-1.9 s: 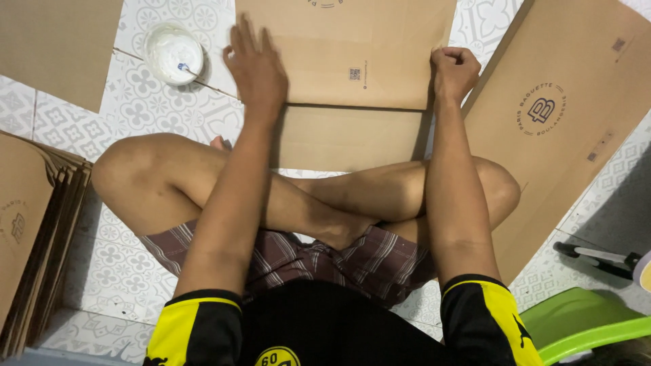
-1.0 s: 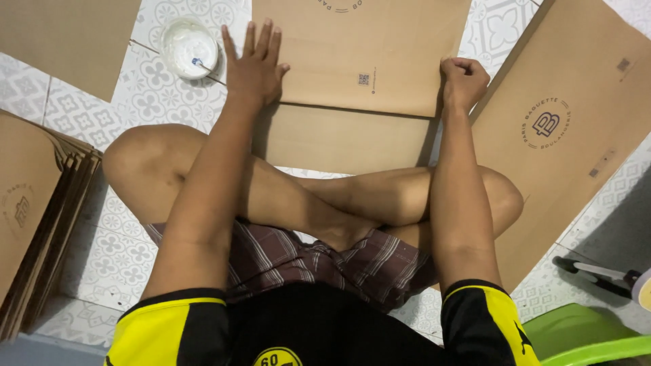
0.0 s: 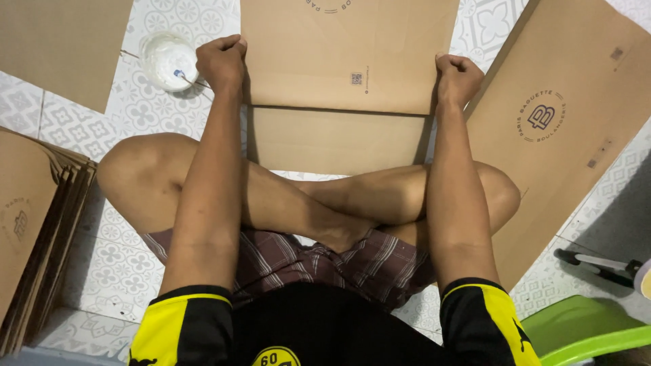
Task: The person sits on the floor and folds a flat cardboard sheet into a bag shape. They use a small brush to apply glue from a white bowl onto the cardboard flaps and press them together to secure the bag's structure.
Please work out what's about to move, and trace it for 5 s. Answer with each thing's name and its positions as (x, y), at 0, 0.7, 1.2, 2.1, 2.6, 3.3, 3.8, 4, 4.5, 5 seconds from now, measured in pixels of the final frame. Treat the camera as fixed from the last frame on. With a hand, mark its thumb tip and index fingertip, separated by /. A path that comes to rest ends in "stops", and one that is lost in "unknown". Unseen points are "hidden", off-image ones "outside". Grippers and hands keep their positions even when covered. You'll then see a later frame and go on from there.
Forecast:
folded brown paper bag with logo: (348, 33) (347, 30) (348, 31) (349, 30) (351, 12) (346, 10) (348, 11) (349, 10) stops
left hand: (242, 45)/(241, 38) (326, 80)/(327, 57) (324, 80)/(328, 58) (325, 81)/(330, 57) (323, 80)/(329, 60) (382, 40)/(386, 23) (368, 30)/outside (319, 21)/outside (265, 4)/outside (315, 114)/(314, 124)
right hand: (439, 59)/(440, 63) (441, 56)/(444, 66) (372, 72)/(386, 51) (397, 55)/(421, 31) (329, 6)/outside outside outside outside outside (406, 90)/(417, 60)

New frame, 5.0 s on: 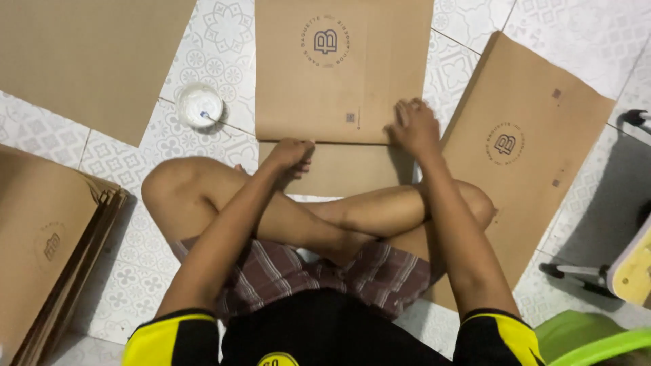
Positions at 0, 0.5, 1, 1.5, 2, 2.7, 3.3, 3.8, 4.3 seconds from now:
folded brown paper bag with logo: (341, 63) (341, 58) (356, 93) (366, 111) (366, 104) (366, 96) (367, 91) (369, 100) (366, 92)
left hand: (315, 147)/(314, 155) (317, 127)/(315, 127) (314, 128)/(314, 121) (322, 144)/(326, 120) (349, 161)/(347, 135) (349, 154)/(349, 125) (350, 158)/(350, 129) stops
right hand: (389, 126)/(397, 103) (371, 145)/(379, 118) (333, 172)/(337, 165) (345, 135)/(343, 125) (316, 94)/(336, 68) (318, 28)/outside outside unknown

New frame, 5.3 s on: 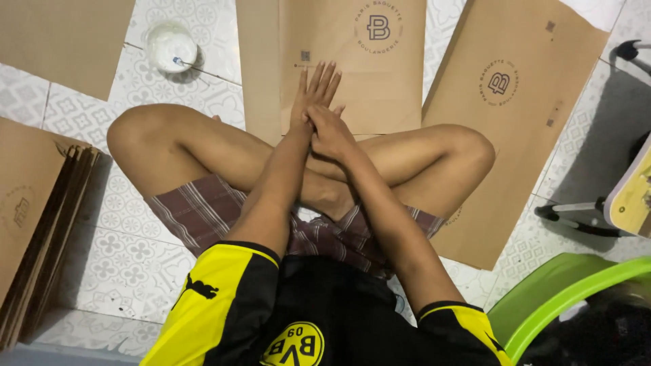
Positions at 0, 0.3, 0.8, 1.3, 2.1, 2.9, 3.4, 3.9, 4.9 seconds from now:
folded brown paper bag with logo: (352, 49) (353, 50) (354, 50) (355, 51) (355, 55) (337, 27) outside outside outside
left hand: (343, 106)/(341, 70) (342, 107)/(341, 73) (345, 109)/(340, 75) (344, 109)/(340, 76) (338, 102)/(340, 73) (256, 48)/(242, 24) unknown
right hand: (315, 128)/(307, 124) (318, 134)/(304, 126) (316, 136)/(305, 126) (314, 137)/(306, 127) (324, 121)/(326, 114) (404, 52)/(409, 54) (159, 96)/(163, 83) (33, 221)/(50, 219) (11, 173)/(47, 145)

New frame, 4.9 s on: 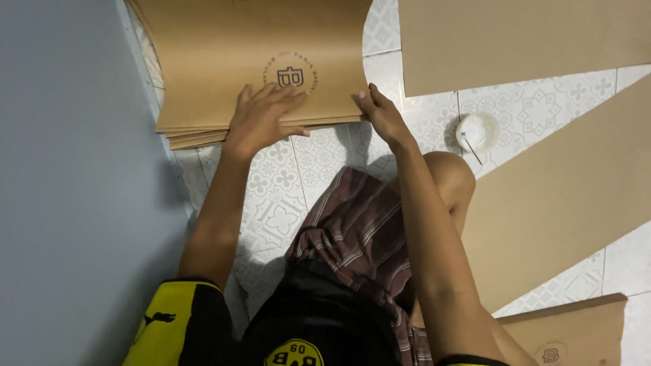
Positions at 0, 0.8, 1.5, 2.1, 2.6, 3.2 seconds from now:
folded brown paper bag with logo: (264, 53) (298, 75) (349, 98) stops
plain brown cardboard sheet: (565, 193) (565, 193) (537, 210) (562, 215) (561, 224) (571, 229)
left hand: (308, 137)/(309, 99) (362, 140)/(359, 111) (479, 202)/(473, 169) (505, 197)/(510, 183) (509, 198)/(515, 186) (524, 197)/(536, 187)
right hand: (357, 89)/(370, 87) (503, 256)/(496, 258) (505, 288)/(517, 296) (543, 298)/(541, 298) (544, 309)/(547, 310) (559, 320)/(567, 320)

